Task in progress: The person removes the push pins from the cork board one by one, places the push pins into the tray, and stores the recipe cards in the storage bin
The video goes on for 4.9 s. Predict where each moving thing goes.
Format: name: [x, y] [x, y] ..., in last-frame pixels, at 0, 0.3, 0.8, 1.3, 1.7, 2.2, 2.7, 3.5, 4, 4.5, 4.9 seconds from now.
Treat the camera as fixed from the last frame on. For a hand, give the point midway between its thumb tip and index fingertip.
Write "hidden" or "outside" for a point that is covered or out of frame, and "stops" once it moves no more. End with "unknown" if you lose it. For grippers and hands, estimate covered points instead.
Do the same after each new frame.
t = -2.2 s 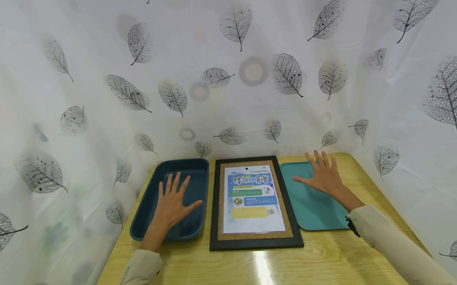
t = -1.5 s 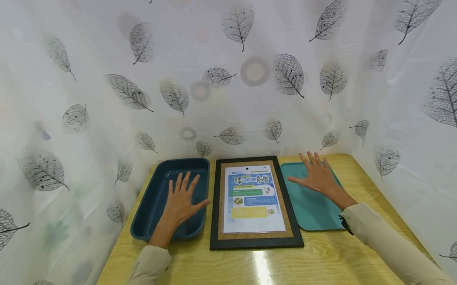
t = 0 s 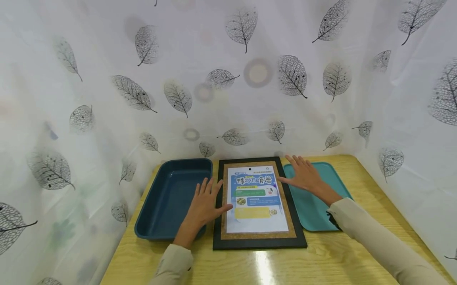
right hand: [283, 167] [280, 167] [277, 169] [272, 172] [270, 172] [269, 173] [267, 174] [263, 174] [261, 175] [258, 174] [256, 172]

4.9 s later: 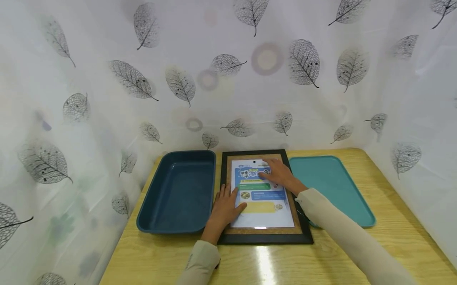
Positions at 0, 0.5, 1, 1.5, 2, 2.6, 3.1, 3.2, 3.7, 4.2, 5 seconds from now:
black push pin: [254, 162] [254, 162] [254, 162] [254, 162] [254, 162] [254, 162] [254, 162] [254, 162] [255, 163] [257, 163] [265, 158]

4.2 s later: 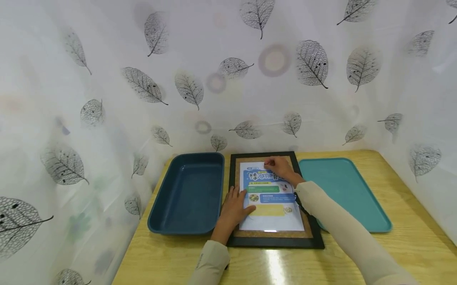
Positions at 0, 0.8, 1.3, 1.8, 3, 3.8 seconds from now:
black push pin: [265, 165] [273, 160] [286, 160] [296, 160] [301, 163] [301, 164]
right hand: [265, 165] [273, 161] [285, 161] [297, 160] [303, 165] [303, 165]

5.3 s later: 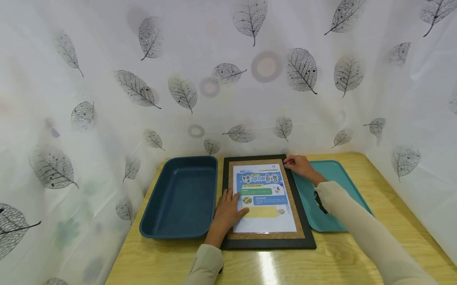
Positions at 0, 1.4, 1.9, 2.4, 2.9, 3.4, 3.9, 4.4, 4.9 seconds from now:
right hand: [285, 164] [274, 167] stops

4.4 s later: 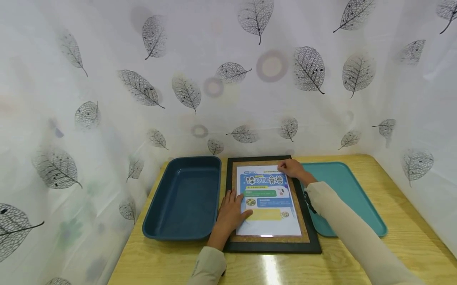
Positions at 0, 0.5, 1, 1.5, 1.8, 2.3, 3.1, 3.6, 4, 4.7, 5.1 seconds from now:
white push pin: [278, 168] [278, 168] [279, 168] [278, 168] [279, 168] [282, 167] [291, 167] [297, 167] [300, 170] [301, 174] [301, 174]
right hand: [280, 169] [280, 169] [279, 170] [280, 170] [280, 170] [282, 168] [292, 167] [298, 167] [300, 171] [302, 174] [302, 175]

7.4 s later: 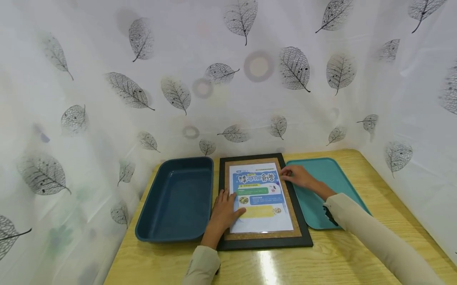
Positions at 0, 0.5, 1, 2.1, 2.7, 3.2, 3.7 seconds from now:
right hand: [281, 177] [277, 180] [276, 182] [278, 185] stops

